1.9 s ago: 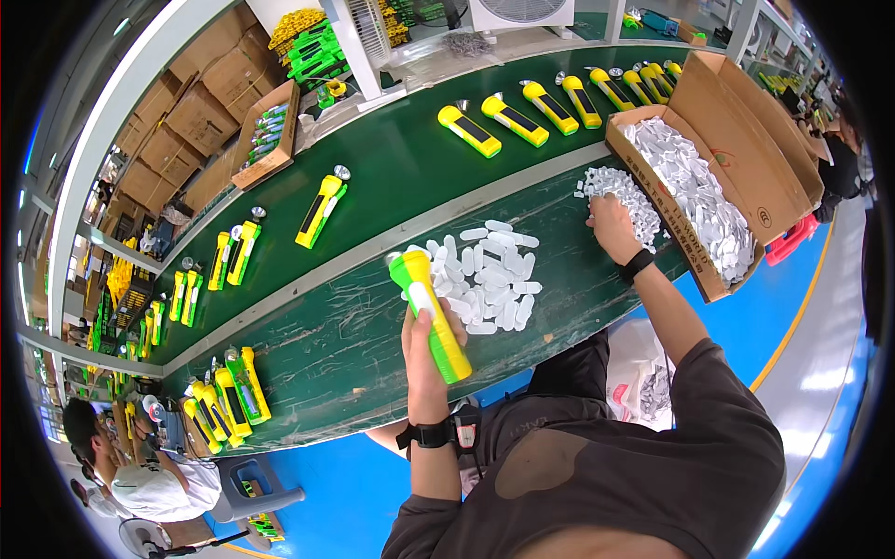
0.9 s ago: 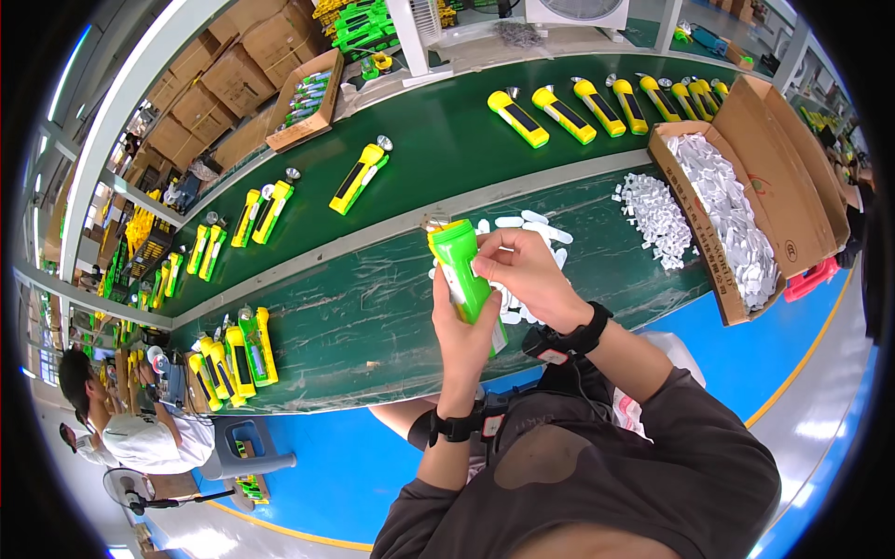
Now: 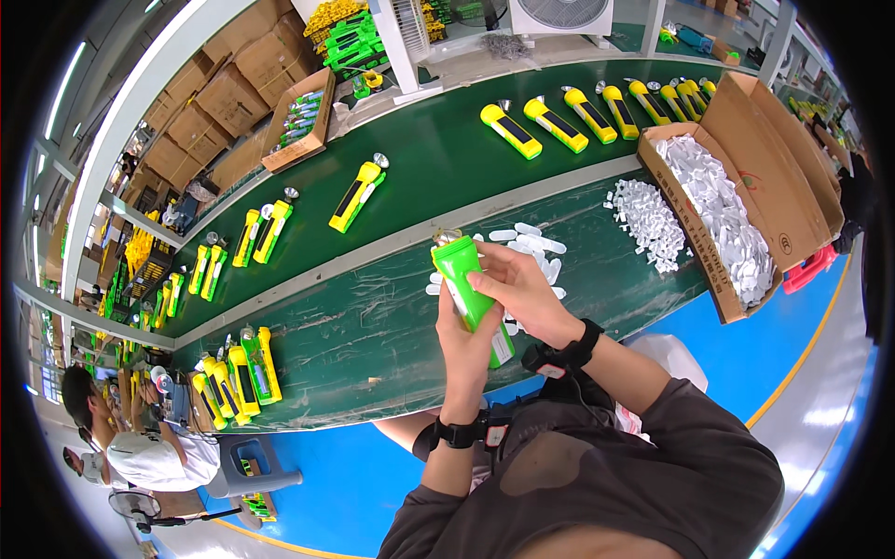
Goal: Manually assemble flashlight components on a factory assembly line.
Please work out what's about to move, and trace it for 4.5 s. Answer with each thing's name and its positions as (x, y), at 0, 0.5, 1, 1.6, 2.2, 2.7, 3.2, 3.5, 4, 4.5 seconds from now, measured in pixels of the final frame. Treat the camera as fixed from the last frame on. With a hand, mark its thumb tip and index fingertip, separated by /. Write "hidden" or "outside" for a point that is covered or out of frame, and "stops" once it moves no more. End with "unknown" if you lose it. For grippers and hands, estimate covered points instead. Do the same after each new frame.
yellow-green flashlight: (471, 296) (437, 283) (474, 140) (491, 142) stops
yellow-green flashlight: (357, 196) (357, 196) (357, 196) (367, 186) (459, 267) (447, 302) (457, 293) (456, 296) (449, 297) (441, 304)
left hand: (499, 308)/(464, 266) (442, 289)/(423, 273) (363, 300)/(344, 295) (370, 220)/(348, 211) (483, 317)/(461, 295) (423, 308)/(445, 286) (428, 302)/(444, 271) (430, 303)/(439, 271) (427, 304)/(435, 273) (425, 304)/(431, 276)
right hand: (472, 277)/(464, 243) (475, 305)/(452, 266) (482, 167)/(487, 137) (562, 289)/(556, 254) (461, 297)/(474, 258) (461, 348)/(468, 303) (493, 317)/(487, 284) (498, 319)/(486, 296) (498, 322)/(488, 298) (491, 325)/(481, 306)

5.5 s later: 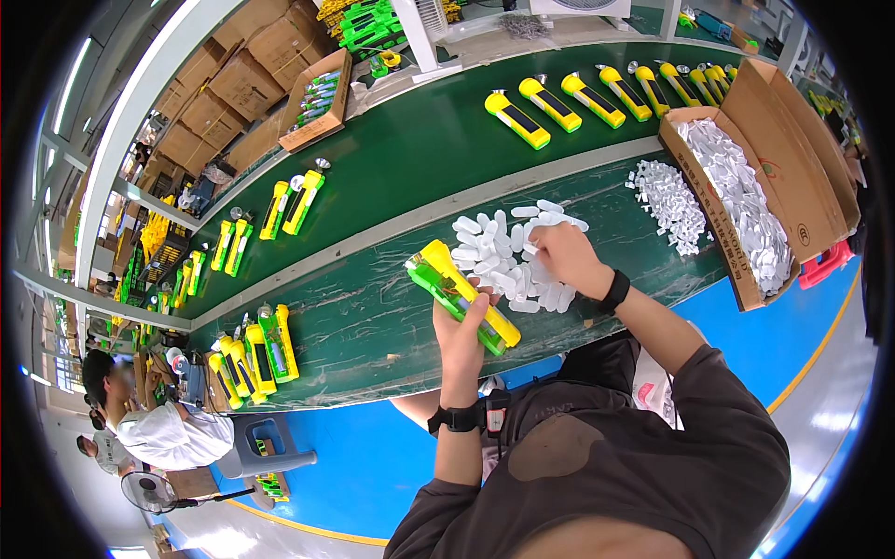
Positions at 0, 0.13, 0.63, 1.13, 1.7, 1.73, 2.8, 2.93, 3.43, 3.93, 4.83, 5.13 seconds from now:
white oval plastic cover: (531, 247) (521, 244) (477, 292) (460, 293) (448, 293) (448, 294) (470, 292) (471, 288) hidden hidden hidden hidden
small white switch button: hidden hidden hidden hidden hidden hidden hidden hidden (493, 253) (486, 263) (473, 280) (443, 280)
left hand: (483, 296)/(462, 272) (484, 294)/(462, 272) (508, 287)/(468, 264) (496, 285)/(466, 262) (481, 286)/(453, 259) (481, 286)/(452, 259) (458, 292)/(469, 274) (467, 289)/(469, 279) (500, 284)/(474, 265) (503, 287)/(470, 265) (491, 283)/(466, 257) (446, 278)/(455, 269)
right hand: (541, 250)/(534, 233) (527, 258)/(521, 239) (483, 291)/(490, 284) (485, 299)/(484, 285) (503, 325)/(499, 291) (502, 326)/(498, 292) (620, 185)/(620, 178) (613, 185)/(610, 178) (500, 265)/(500, 261) (484, 283)/(490, 260) (485, 273)/(469, 254) (497, 309)/(474, 285)

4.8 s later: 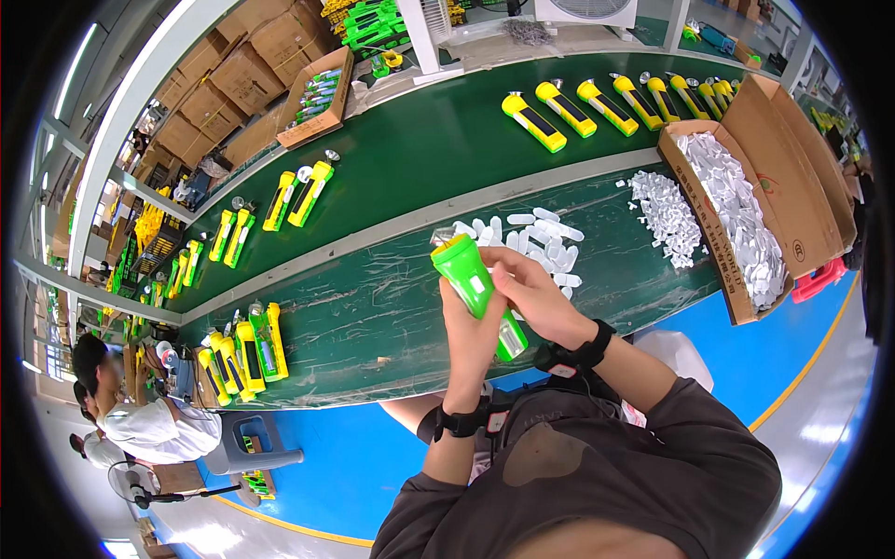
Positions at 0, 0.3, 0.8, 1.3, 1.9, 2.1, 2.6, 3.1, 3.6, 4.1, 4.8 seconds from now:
yellow-green flashlight: (478, 295) (458, 298) (484, 211) (504, 128) (520, 135) stops
yellow-green flashlight: (310, 193) (310, 193) (310, 193) (310, 193) (310, 193) (310, 193) (326, 188) (388, 194) (512, 224) (485, 274) (495, 259)
small white switch button: (477, 284) (446, 282) hidden hidden hidden hidden hidden hidden hidden hidden hidden
left hand: (494, 287)/(470, 259) (450, 281)/(459, 272) (439, 300)/(425, 282) (433, 340)/(404, 365) (328, 264)/(313, 256) (312, 238)/(291, 224) (324, 221)/(305, 210) (376, 231)/(357, 228) (489, 287)/(466, 267) (452, 278)/(483, 258) (476, 269)/(489, 244)
right hand: (489, 277)/(473, 257) (501, 313)/(477, 288) (517, 247)/(500, 210) (518, 154)/(527, 126) (576, 217)/(575, 180) (581, 240)/(584, 206) (564, 243)/(572, 220) (575, 227)/(583, 213) (476, 276)/(492, 231) (492, 307)/(487, 272) (529, 277)/(521, 256)

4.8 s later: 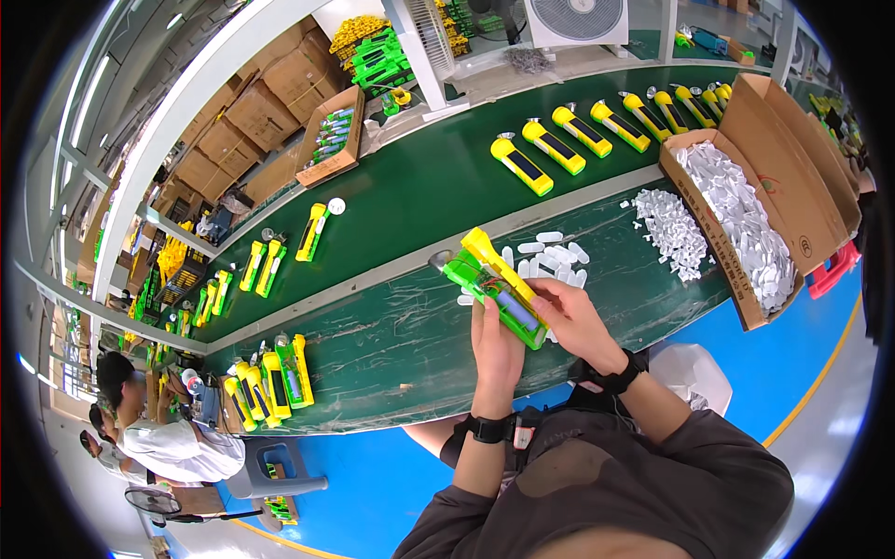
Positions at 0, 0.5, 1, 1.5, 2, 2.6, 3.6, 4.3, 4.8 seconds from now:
yellow-green flashlight: (496, 289) (492, 289) (473, 314) (472, 320) (489, 306) (478, 308) (468, 317) (478, 312) (519, 342)
white oval plastic cover: hidden hidden hidden (546, 248) (504, 280) (478, 317) (453, 321) (472, 326) (510, 361)
left hand: (484, 298)/(496, 274) (480, 298)/(488, 273) (482, 314)/(474, 295) (478, 317)/(473, 297) (511, 304)/(492, 286) (512, 312)/(479, 294) (479, 317)/(472, 299) (485, 321)/(478, 297) (546, 373)/(544, 339)
right hand: (534, 303)/(526, 284) (530, 306)/(520, 291) (533, 301)/(526, 294) (556, 255)/(552, 249) (511, 285)/(507, 274) (492, 320)/(497, 315) (510, 340)/(503, 296) (510, 357)/(509, 325) (531, 314)/(508, 315)

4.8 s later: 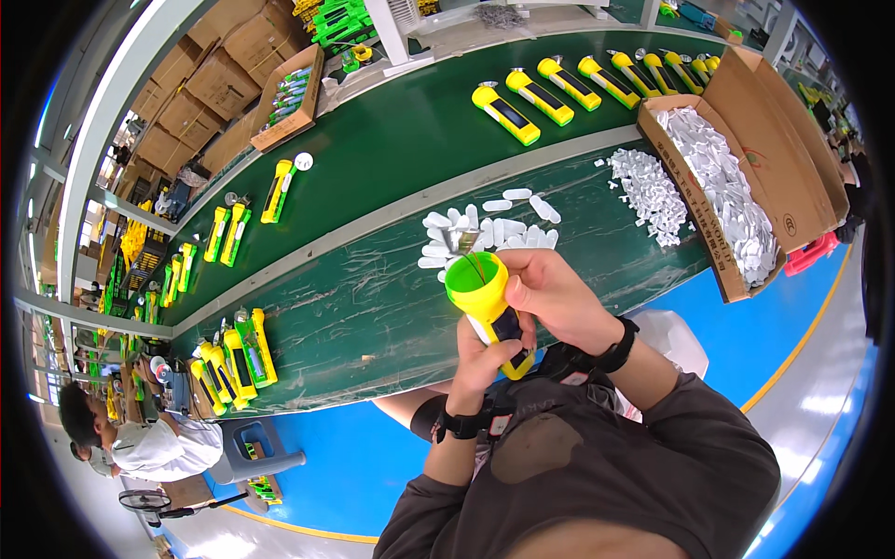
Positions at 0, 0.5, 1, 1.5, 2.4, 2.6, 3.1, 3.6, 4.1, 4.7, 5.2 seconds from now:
yellow-green flashlight: (489, 310) (483, 315) (459, 298) (452, 290) (457, 250) (463, 249) (466, 257) (444, 255) (460, 104) (476, 108) (476, 108)
yellow-green flashlight: (277, 191) (277, 191) (277, 191) (277, 191) (277, 191) (277, 191) (277, 191) (277, 191) (286, 181) (307, 176) (451, 130)
white oval plastic cover: (480, 330) (468, 308) (454, 284) (449, 275) hidden hidden hidden hidden hidden hidden hidden
small white switch button: hidden hidden hidden (555, 191) (466, 251) (471, 247) (468, 254) hidden hidden hidden hidden
left hand: (519, 343)/(517, 306) (483, 328)/(493, 283) (459, 297)/(466, 279) (455, 286)/(460, 273) (483, 264)/(437, 239) (484, 264)/(442, 239) (488, 267)/(448, 245) (404, 275)/(393, 261) (298, 209)/(268, 197) (322, 208)/(309, 212) (467, 193)/(443, 153)
right hand: (502, 279)/(476, 280) (560, 220)/(564, 211) (611, 184)/(614, 180) (562, 184)/(564, 186) (468, 257)/(469, 250) (469, 253)/(475, 229) (483, 251)/(479, 221) (485, 293)/(463, 235) (496, 130)/(478, 100) (475, 196)/(483, 151) (441, 171)/(442, 131)

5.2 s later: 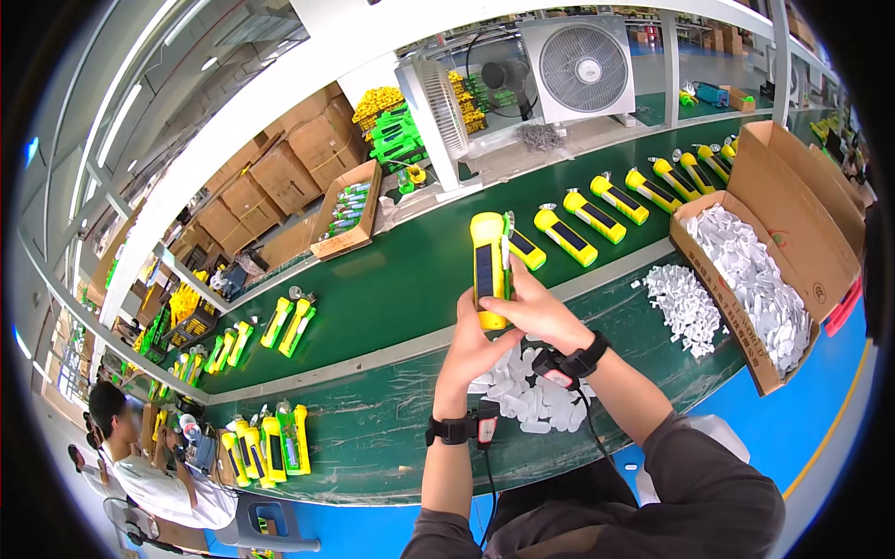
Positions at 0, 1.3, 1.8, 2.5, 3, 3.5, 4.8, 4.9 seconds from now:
yellow-green flashlight: (491, 270) (464, 306) (463, 300) (452, 316) (464, 320) stops
left hand: (506, 324)/(485, 286) (460, 315)/(469, 292) (460, 316)/(468, 295) (431, 321)/(464, 296) (457, 315)/(477, 295) (462, 317)/(479, 297) (453, 320)/(468, 302) (453, 320)/(468, 302)
right hand: (482, 305)/(484, 266) (499, 319)/(491, 299) (495, 312)/(487, 298) (478, 334)/(475, 314) (510, 254)/(493, 291) (513, 258)/(499, 283) (617, 530)/(613, 523) (618, 526)/(617, 517)

